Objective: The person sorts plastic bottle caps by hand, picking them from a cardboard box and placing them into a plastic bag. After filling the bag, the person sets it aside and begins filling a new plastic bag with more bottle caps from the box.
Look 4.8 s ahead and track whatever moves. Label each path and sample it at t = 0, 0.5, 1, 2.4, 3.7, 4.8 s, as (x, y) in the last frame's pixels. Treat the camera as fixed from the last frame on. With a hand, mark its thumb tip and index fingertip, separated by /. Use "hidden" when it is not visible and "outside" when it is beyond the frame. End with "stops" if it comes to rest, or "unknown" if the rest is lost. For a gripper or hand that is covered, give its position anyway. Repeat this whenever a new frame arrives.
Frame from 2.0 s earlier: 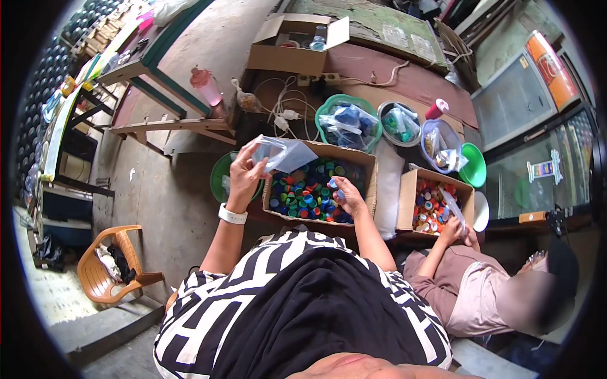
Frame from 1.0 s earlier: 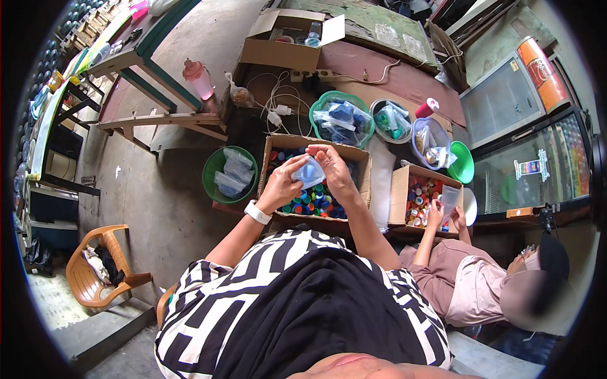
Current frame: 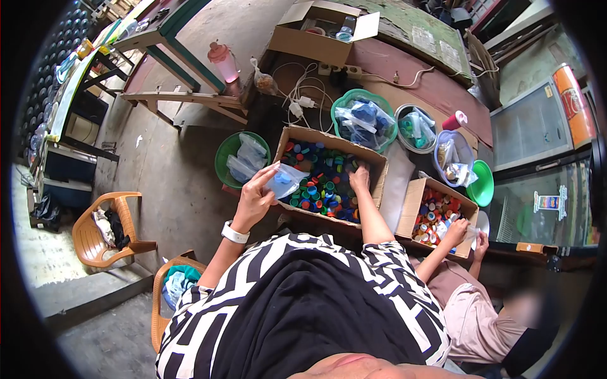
clear plastic bag: (285, 180) (296, 181) (295, 194) (285, 156) (278, 150) (295, 188)
light blue bottle cap: hidden hidden hidden (328, 196) (309, 138) hidden
left hand: (269, 191)/(278, 165) (277, 190)/(290, 170) (280, 206)/(292, 197) (272, 153)/(284, 137) (263, 151)/(269, 135) (275, 210)/(284, 207)
right hand: (347, 167)/(357, 160) (349, 170)/(356, 162) (349, 174)/(349, 168) (325, 196)/(326, 190) (303, 141)/(313, 134) (321, 190)/(322, 189)

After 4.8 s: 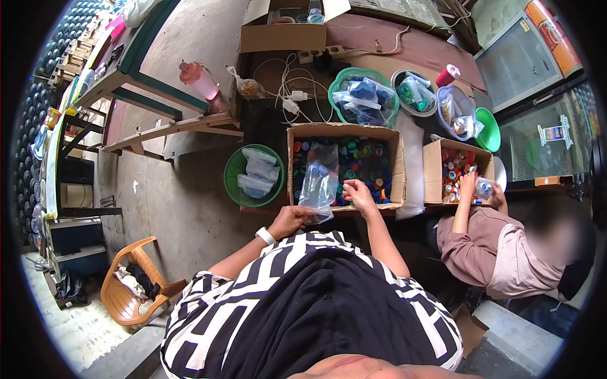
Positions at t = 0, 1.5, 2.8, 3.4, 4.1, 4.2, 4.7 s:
clear plastic bag: (319, 188) (321, 177) (331, 167) (331, 167) (334, 173) (331, 167) (317, 167)
left hand: (304, 216)/(314, 210) (311, 194)/(318, 181) (334, 181)/(326, 153) (336, 189)/(328, 152) (331, 182)/(333, 167) (324, 174)/(326, 159) (308, 175)/(311, 157)
right hand: (344, 181)/(344, 180) (359, 155)/(365, 149) (344, 177)/(339, 178) (347, 182)/(345, 180) (375, 184)/(374, 182) (379, 182)/(378, 179) (360, 196)/(360, 192)

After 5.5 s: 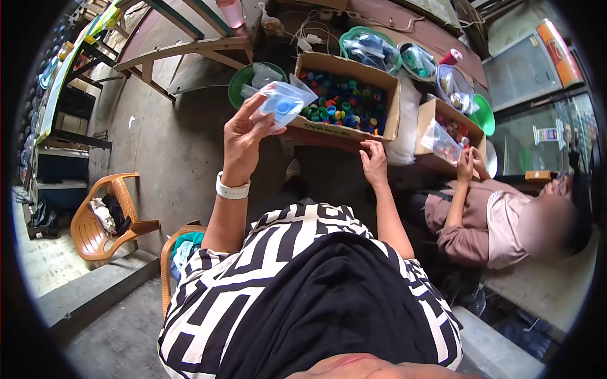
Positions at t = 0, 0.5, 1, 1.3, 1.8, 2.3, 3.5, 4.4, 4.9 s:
clear plastic bag: (285, 101) (246, 166) (187, 184) (144, 181) (119, 153) (142, 139) (357, 119) (321, 80) (317, 89)
left hand: (271, 115)/(268, 88) (226, 179)/(218, 154) (177, 195)/(170, 179) (137, 189)/(134, 175) (116, 158)/(115, 147) (138, 145)/(138, 131) (335, 112)/(341, 92) (309, 84)/(324, 71) (305, 102)/(314, 96)
right hand: (362, 149)/(363, 142) (358, 203)/(361, 196) (365, 217)/(367, 212) (334, 202)/(338, 197) (289, 203)/(292, 198) (299, 209)/(304, 203) (352, 232)/(356, 231) (358, 115)/(358, 111) (354, 91)/(355, 83)

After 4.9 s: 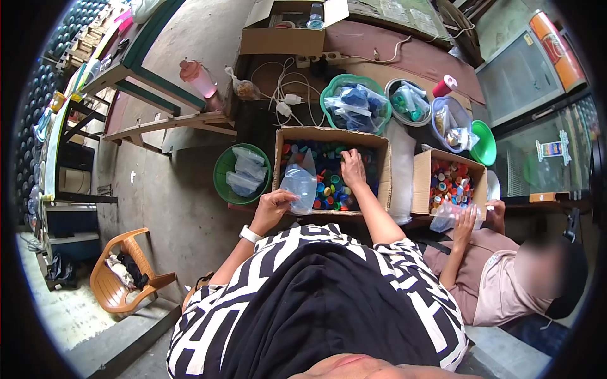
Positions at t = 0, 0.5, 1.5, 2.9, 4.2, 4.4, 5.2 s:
clear plastic bag: (299, 185) (301, 187) (302, 165) (304, 155) (283, 151) (284, 151) (308, 158)
left hand: (288, 202)/(296, 195) (292, 213)/(298, 208) (296, 170)/(301, 151) (257, 130)/(263, 124) (269, 157)/(271, 136) (271, 157)/(272, 136) (298, 166)/(306, 143)
right hand: (342, 161)/(341, 151) (333, 159)/(333, 148) (337, 162)/(344, 156) (339, 164)/(344, 165) (289, 196)/(286, 191) (292, 200)/(289, 189) (362, 152)/(361, 151)

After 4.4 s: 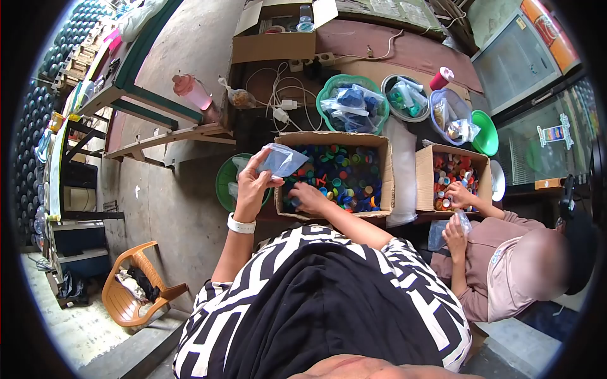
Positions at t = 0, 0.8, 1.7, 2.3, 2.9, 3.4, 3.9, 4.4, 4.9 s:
clear plastic bag: (283, 161) (307, 166) (316, 163) (310, 167) (284, 158) (277, 152) (280, 155) (280, 168) (280, 174)
left hand: (270, 168)/(270, 147) (298, 175)/(304, 151) (307, 172)/(315, 149) (300, 178)/(309, 153) (268, 169)/(272, 143) (260, 162)/(260, 141) (264, 164)/(263, 143) (263, 177)/(264, 155) (265, 181)/(266, 160)
right hand: (296, 206)/(292, 196) (362, 152)/(361, 152) (346, 161)/(354, 148) (332, 147)/(331, 139) (371, 158)/(370, 155) (361, 172)/(367, 163) (333, 203)/(327, 202) (353, 185)/(353, 185) (350, 201)/(350, 200)

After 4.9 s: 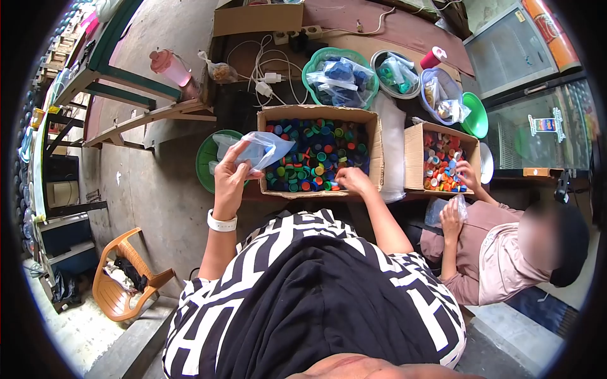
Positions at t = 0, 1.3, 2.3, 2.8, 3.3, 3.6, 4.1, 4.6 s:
left hand: (248, 159)/(249, 136) (242, 162)/(240, 138) (244, 154)/(245, 130) (241, 158)/(240, 134) (247, 166)/(251, 138) (251, 163)/(256, 138) (255, 159)/(255, 133) (236, 170)/(235, 144)
right hand: (337, 178)/(336, 177) (346, 144)/(352, 141) (344, 146)/(350, 141) (344, 151)/(349, 143) (332, 158)/(340, 150) (335, 157)/(341, 149) (357, 144)/(357, 143) (359, 132)/(359, 129)

